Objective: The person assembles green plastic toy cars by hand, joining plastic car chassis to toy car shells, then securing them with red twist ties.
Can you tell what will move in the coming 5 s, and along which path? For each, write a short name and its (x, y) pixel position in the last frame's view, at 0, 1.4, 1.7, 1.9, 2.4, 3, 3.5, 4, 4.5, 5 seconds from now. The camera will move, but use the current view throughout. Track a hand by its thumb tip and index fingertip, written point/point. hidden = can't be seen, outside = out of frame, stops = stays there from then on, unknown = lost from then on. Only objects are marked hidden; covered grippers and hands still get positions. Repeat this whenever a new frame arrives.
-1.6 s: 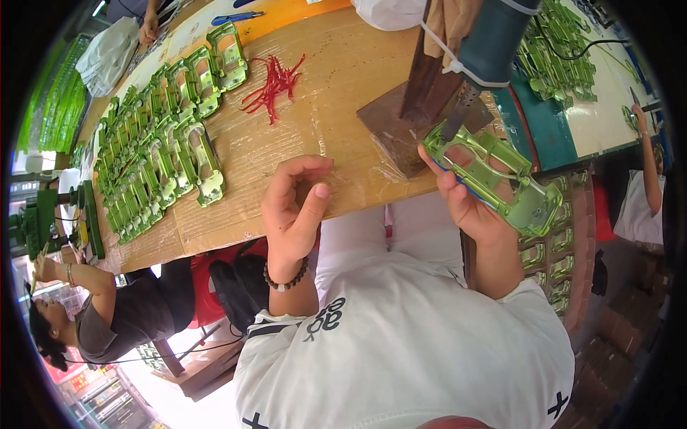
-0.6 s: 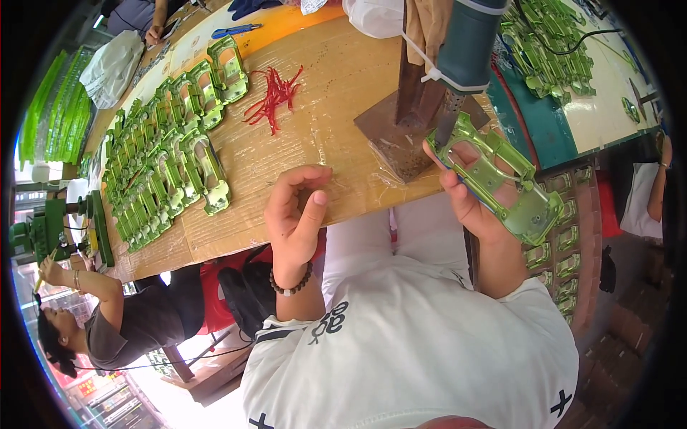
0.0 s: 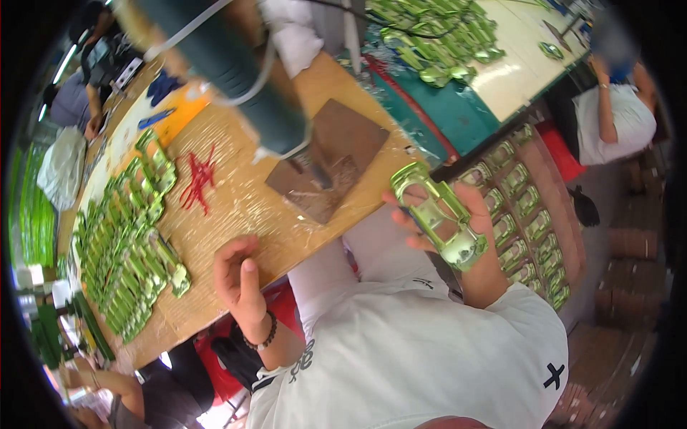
green toy car shell: (167, 263) (176, 252) (185, 261) (181, 266) (201, 293) (274, 299) (272, 291) (270, 295) (274, 294) (274, 300)
red twist tie: hidden hidden hidden hidden (236, 239) (280, 281) (287, 268) (281, 278) (287, 269) (288, 276)
left hand: (249, 261)/(242, 242) (199, 254)/(186, 261) (208, 265)/(200, 276) (204, 266)/(198, 279) (231, 302)/(228, 314) (295, 319)/(289, 326) (307, 309)/(292, 315) (306, 314)/(292, 318) (308, 311)/(289, 315) (308, 318)/(289, 319)
right hand: (456, 184)/(411, 184) (274, 239)/(263, 234) (208, 190)/(209, 192) (209, 179)/(213, 180) (246, 238)/(230, 236) (303, 278)/(269, 270) (296, 278)/(282, 261) (292, 305)/(274, 270) (300, 287)/(284, 261) (305, 304)/(291, 276)

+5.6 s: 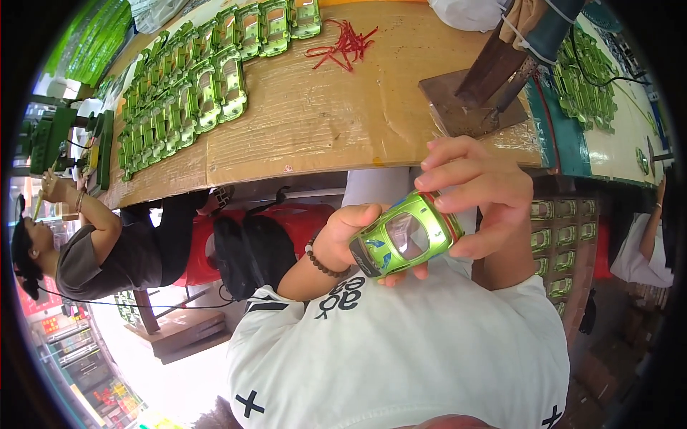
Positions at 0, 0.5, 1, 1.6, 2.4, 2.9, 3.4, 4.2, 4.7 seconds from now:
green toy car shell: (407, 235) (407, 235) (418, 247) (411, 220) (446, 188) (509, 159) (520, 160) (523, 165) (525, 165)
red twist tie: (441, 210) (455, 216) (468, 233) hidden hidden hidden hidden hidden hidden
left hand: (365, 201)/(431, 225) (380, 201)/(433, 229) (396, 210)/(442, 245) (386, 190)/(439, 215) (447, 230)/(432, 201) (386, 136)/(376, 109) (369, 130)/(372, 115) (366, 132)/(368, 122) (367, 131)/(367, 122)
right hand: (449, 257)/(442, 204) (457, 233)/(456, 206) (468, 271)/(464, 227) (446, 241)/(469, 195) (450, 205)/(478, 158) (516, 139)/(488, 124) (514, 136)/(501, 116) (518, 135)/(506, 121) (533, 136)/(515, 113)

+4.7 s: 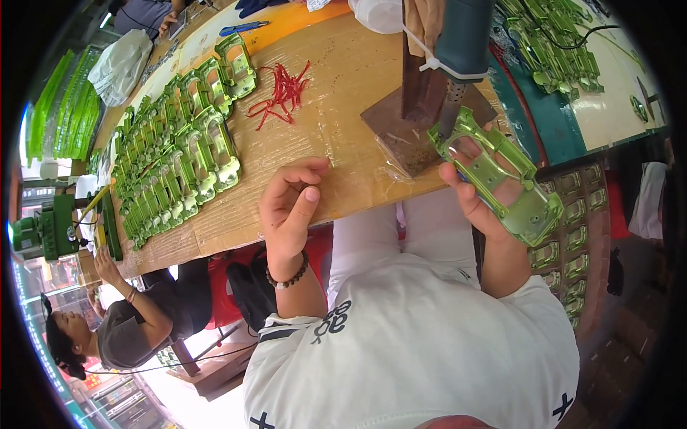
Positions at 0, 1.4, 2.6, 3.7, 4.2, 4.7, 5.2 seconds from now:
green toy car shell: (497, 177) (500, 206) hidden hidden hidden hidden hidden
green toy car shell: (220, 150) (220, 150) (220, 150) (205, 196) (212, 275) (269, 257) (341, 237)
red twist tie: hidden hidden hidden hidden (271, 192) (319, 205) hidden
left hand: (317, 190)/(315, 178) (307, 192)/(308, 183) (266, 167)/(248, 159) (258, 184)/(247, 197) (267, 261)/(267, 268) (313, 262)/(307, 267) (376, 272)/(365, 257)
right hand: (503, 138)/(473, 121) (511, 162)/(480, 162) (609, 223)/(611, 228) (283, 114)/(281, 111) (278, 180)/(246, 179) (341, 202)/(307, 194) (377, 248)/(414, 176)

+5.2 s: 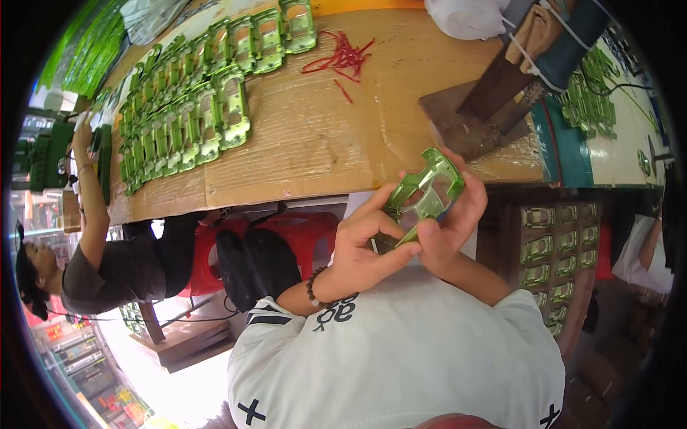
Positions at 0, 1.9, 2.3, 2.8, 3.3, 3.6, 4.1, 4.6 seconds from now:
green toy car shell: (422, 196) (526, 180) (526, 182) stops
left hand: (410, 251)/(400, 234) (385, 156)/(387, 147) (387, 156)/(387, 149) (386, 157)/(386, 151) (386, 157)/(386, 152) (385, 159)/(383, 154) outside outside
right hand: (424, 224)/(469, 163) (523, 149)/(484, 132) (521, 155)/(477, 133) (528, 149)/(485, 133) (534, 151)/(494, 134) (533, 144)/(505, 140) (537, 152)/(494, 138) (536, 150)/(502, 135)

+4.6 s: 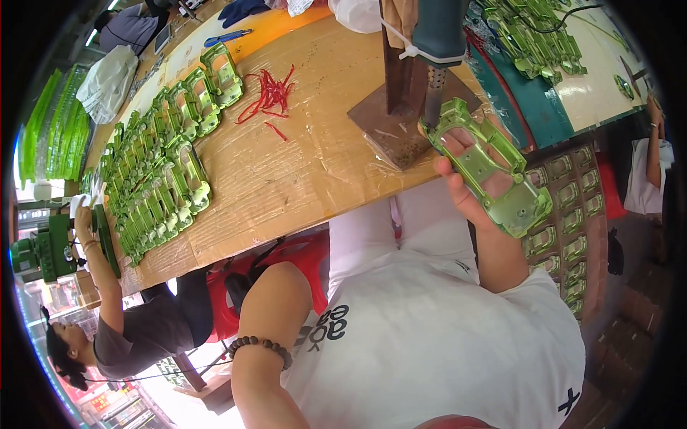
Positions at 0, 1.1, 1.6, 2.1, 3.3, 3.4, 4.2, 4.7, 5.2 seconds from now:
green toy car shell: (486, 168) (570, 140) (590, 65) (592, 72) (592, 72) (592, 72) hidden hidden hidden
green toy car shell: (192, 177) (192, 177) (192, 177) (192, 177) (196, 177) (189, 194) (288, 264) (307, 262) (311, 278)
red twist tie: hidden hidden hidden hidden hidden hidden (328, 218) (343, 219) (346, 215)
left hand: outside (253, 241)/(267, 219) (256, 212)/(264, 207) (230, 165)/(205, 166) (231, 168)/(219, 176) (236, 188)/(228, 199) (339, 277)/(312, 278) (354, 278)/(329, 278) (352, 291)/(338, 287)
right hand: (492, 121)/(444, 121) (587, 135)/(564, 105) (584, 58)/(586, 60) (473, 171)/(479, 159) (300, 154)/(291, 153) (298, 162)/(283, 163) (351, 210)/(318, 207) (358, 239)/(338, 215) (356, 233)/(345, 224)

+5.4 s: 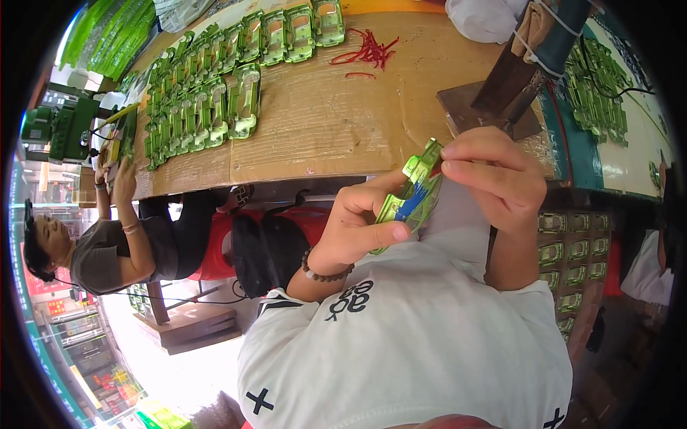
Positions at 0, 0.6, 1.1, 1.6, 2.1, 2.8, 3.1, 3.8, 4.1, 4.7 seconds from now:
green toy car shell: (412, 193) (416, 191) (421, 196) (525, 202) (542, 167) (541, 167) (542, 169) (546, 168) (548, 167) (561, 200)
red twist tie: (438, 166) (439, 178) (446, 190) hidden hidden hidden hidden hidden hidden hidden
left hand: (408, 234)/(395, 232) (414, 238)/(394, 235) (423, 244)/(397, 235) (392, 194)/(393, 124) (402, 152)/(399, 142) (399, 151)/(396, 144) (399, 151)/(395, 145) (397, 150)/(394, 145) (397, 151)/(392, 145) (391, 151)/(388, 145)
right hand: (458, 179)/(448, 164) (450, 188)/(447, 160) (419, 221)/(453, 171) (532, 175)/(501, 154) (525, 140)/(492, 125) (519, 141)/(489, 127) (533, 143)/(511, 130) (540, 142)/(523, 135) (542, 145)/(525, 132) (582, 180)/(549, 159)

